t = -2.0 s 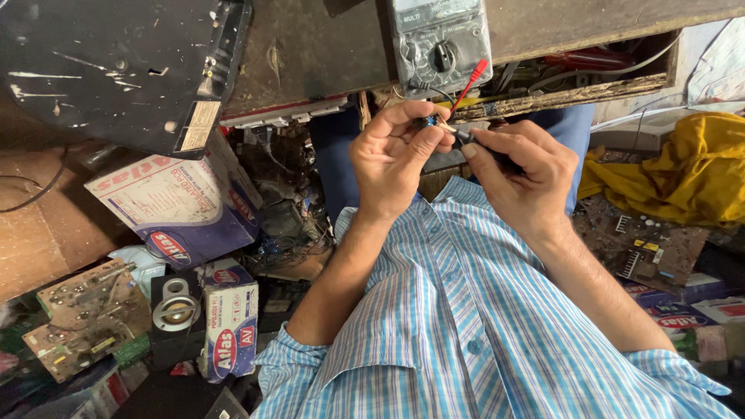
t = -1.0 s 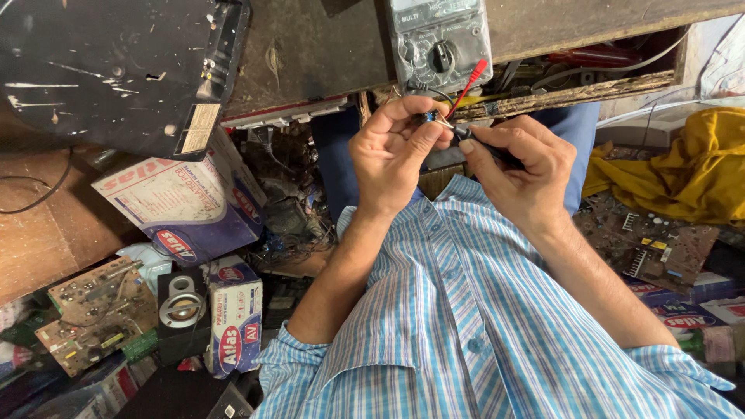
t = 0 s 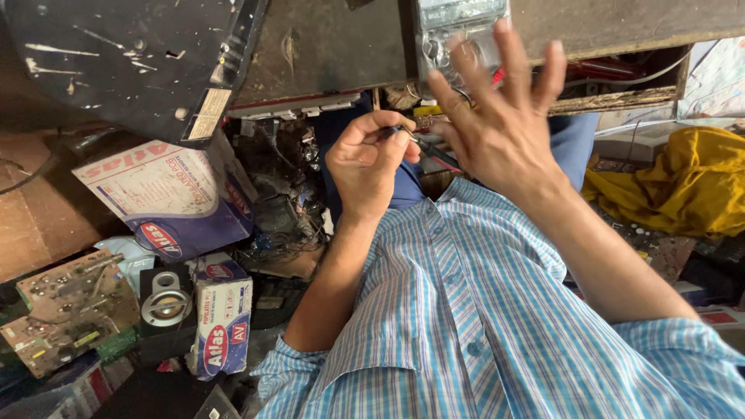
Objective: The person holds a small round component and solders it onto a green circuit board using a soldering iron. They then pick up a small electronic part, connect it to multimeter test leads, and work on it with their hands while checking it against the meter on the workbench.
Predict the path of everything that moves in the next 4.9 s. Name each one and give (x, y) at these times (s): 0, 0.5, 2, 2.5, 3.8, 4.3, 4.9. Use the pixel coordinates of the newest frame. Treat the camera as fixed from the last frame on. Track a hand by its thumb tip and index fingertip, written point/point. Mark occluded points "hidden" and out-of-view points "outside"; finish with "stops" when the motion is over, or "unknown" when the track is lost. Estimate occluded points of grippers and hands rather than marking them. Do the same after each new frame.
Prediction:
small blue and black electronic part: (393, 129) (395, 131) (407, 133) (431, 110) (393, 111) (375, 103) (369, 97)
grey multimeter: (461, 35) (461, 35) (475, 26) (474, 28) stops
long black test probe with black lead: (442, 157) (446, 160) (462, 167) (483, 151) (459, 138) (453, 135) (457, 127)
short black test probe with red lead: (426, 150) (428, 152) (441, 154) (463, 139) (433, 128) (421, 123) (417, 120)
left hand: (401, 133)/(398, 116) (403, 134)/(400, 118) (416, 138)/(414, 120) (440, 116)/(439, 98) (402, 113)/(398, 93) (382, 106)/(378, 84) (378, 102)/(374, 79)
right hand: (434, 127)/(444, 78) (449, 114)/(464, 65) (461, 66)/(478, 75) (523, 63)/(526, 56) (471, 180)/(488, 143) (480, 165)/(499, 138) (495, 153)/(499, 142)

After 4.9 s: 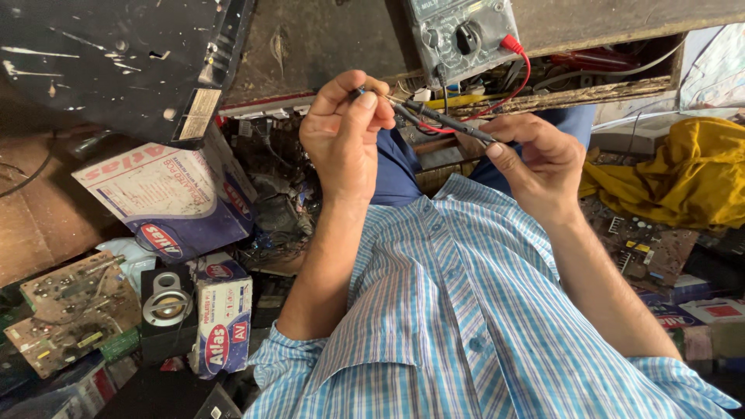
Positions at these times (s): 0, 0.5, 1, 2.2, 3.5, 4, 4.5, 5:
small blue and black electronic part: (359, 93) (383, 105) (395, 109) (442, 95) (440, 108) (442, 113) (434, 112) (430, 111)
long black test probe with black lead: (449, 122) (468, 151) (483, 80) (504, 77) (492, 85) (476, 92) (528, 90) (505, 141)
short black test probe with red lead: (407, 115) (428, 132) (437, 134) (492, 125) (482, 130) (470, 139) (467, 137) (465, 134)
left hand: (368, 98)/(363, 75) (389, 110)/(386, 87) (400, 113)/(400, 91) (440, 106)/(440, 82) (445, 122)/(445, 89) (446, 125)/(449, 95) (443, 124)/(442, 92) (441, 124)/(436, 93)
right hand: (488, 147)/(492, 136) (476, 158)/(473, 121) (476, 152)/(473, 128) (492, 136)/(495, 130) (477, 142)/(484, 130) (470, 148)/(476, 139) (528, 115)/(527, 89) (481, 140)/(494, 125)

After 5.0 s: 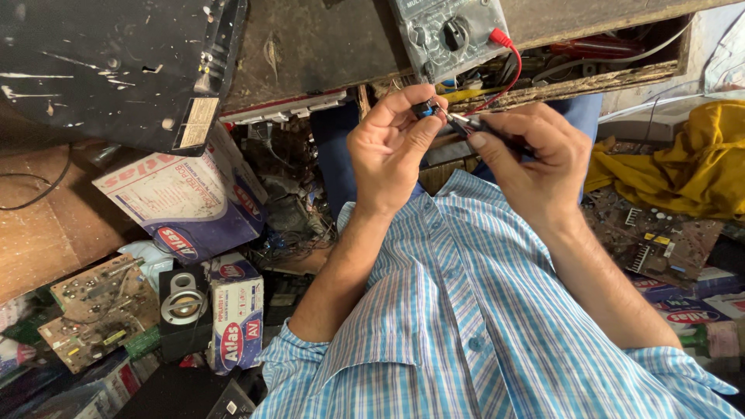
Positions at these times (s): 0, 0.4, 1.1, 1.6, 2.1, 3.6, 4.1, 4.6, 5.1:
small blue and black electronic part: (424, 109) (427, 111) (419, 113) (418, 114) (411, 112) (405, 113) (413, 114) (418, 117) (427, 114)
long black test probe with black lead: (501, 136) (487, 142) (469, 156) (468, 158) (464, 153) (460, 145) (494, 117) (482, 132) (482, 138)
left hand: (435, 121)/(429, 90) (440, 123)/(431, 90) (430, 122)/(425, 93) (429, 122)/(424, 94) (424, 119)/(416, 90) (417, 120)/(408, 92) (422, 124)/(417, 92) (429, 127)/(422, 96) (434, 124)/(428, 95)
right hand: (476, 136)/(489, 120) (463, 142)/(475, 125) (487, 144)/(477, 139) (475, 151)/(471, 146) (477, 132)/(478, 115) (436, 153)/(450, 119) (476, 118)/(479, 96) (466, 130)/(466, 105) (456, 142)/(461, 116)

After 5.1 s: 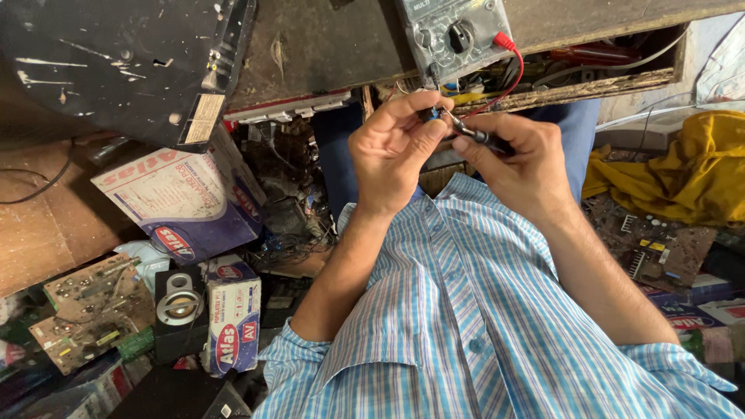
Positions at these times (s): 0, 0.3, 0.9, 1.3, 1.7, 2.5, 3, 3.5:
small blue and black electronic part: (431, 114) (425, 101) (430, 99) (422, 99) (428, 103) (436, 111) (437, 118) (431, 121)
long black test probe with black lead: (484, 140) (497, 134) (500, 135) (490, 139) (490, 142) (486, 146) (484, 151) (488, 138)
left hand: (437, 125)/(432, 95) (432, 114)/(424, 83) (428, 112)/(426, 89) (424, 113)/(413, 82) (432, 117)/(424, 83) (440, 127)/(435, 94) (443, 130)/(439, 102) (439, 132)/(433, 101)
right hand: (458, 143)/(464, 118) (473, 135)/(475, 124) (474, 133)/(472, 125) (464, 140)/(466, 129) (458, 145)/(464, 129) (456, 148)/(465, 139) (452, 152)/(461, 143) (469, 128)/(469, 112)

